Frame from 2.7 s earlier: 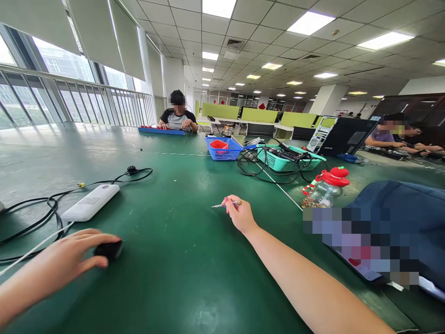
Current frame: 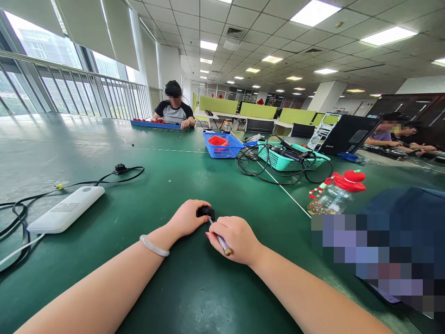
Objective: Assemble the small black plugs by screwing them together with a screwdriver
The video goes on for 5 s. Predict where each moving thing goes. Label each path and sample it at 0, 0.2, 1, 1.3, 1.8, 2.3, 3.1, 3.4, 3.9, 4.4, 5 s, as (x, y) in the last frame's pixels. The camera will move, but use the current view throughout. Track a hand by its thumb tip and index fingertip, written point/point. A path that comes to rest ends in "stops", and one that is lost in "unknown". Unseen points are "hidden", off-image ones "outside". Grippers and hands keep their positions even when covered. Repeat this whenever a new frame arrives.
slim clear-handled screwdriver: (220, 238) (224, 234) (229, 218) (226, 227) (229, 223) (229, 223) (226, 228) (228, 227) (231, 207) (233, 207) (229, 211)
right hand: (210, 232)/(214, 238) (212, 228)/(216, 236) (219, 213)/(218, 222) (215, 222)/(214, 230) (220, 218)/(218, 226) (220, 217)/(219, 226) (216, 222)/(216, 233) (218, 219)/(218, 229) (224, 208)/(221, 204) (230, 204)/(228, 210) (224, 209)/(223, 215)

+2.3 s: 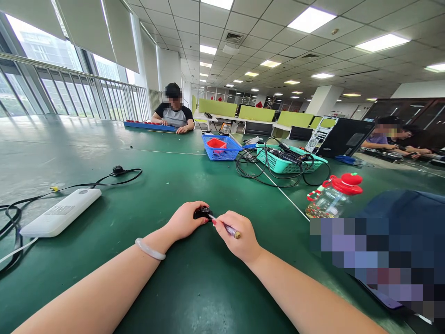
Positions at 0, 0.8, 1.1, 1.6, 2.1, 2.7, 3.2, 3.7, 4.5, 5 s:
slim clear-handled screwdriver: (226, 226) (223, 232) (225, 230) (228, 210) (230, 210) (227, 214) (233, 211) (225, 220) (227, 216) (224, 222)
right hand: (217, 220)/(216, 229) (213, 226)/(213, 236) (215, 222)/(215, 232) (221, 212)/(219, 207) (227, 207)/(225, 213) (221, 212)/(220, 218) (228, 204)/(226, 214) (222, 217)/(220, 224) (223, 213)/(223, 220) (219, 223)/(217, 227)

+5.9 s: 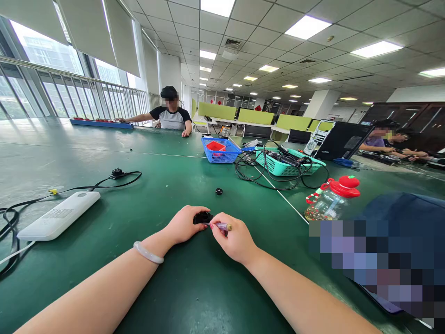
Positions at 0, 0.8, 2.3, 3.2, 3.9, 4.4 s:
slim clear-handled screwdriver: (219, 225) (224, 218) stops
right hand: (213, 225)/(212, 229) (216, 214)/(220, 222) (223, 217)/(217, 218) (224, 211)/(219, 213) stops

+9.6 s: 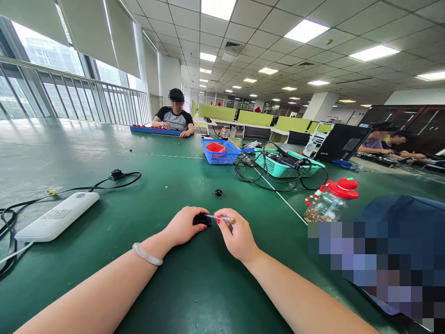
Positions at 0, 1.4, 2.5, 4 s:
slim clear-handled screwdriver: (221, 218) (230, 217) (226, 219) (232, 214)
left hand: (205, 225)/(209, 214) (206, 225)/(209, 214) (205, 226)/(210, 212) (203, 215)/(209, 205)
right hand: (220, 217)/(215, 218) (232, 213)/(226, 218) (225, 215)/(221, 221) (234, 210)/(227, 211)

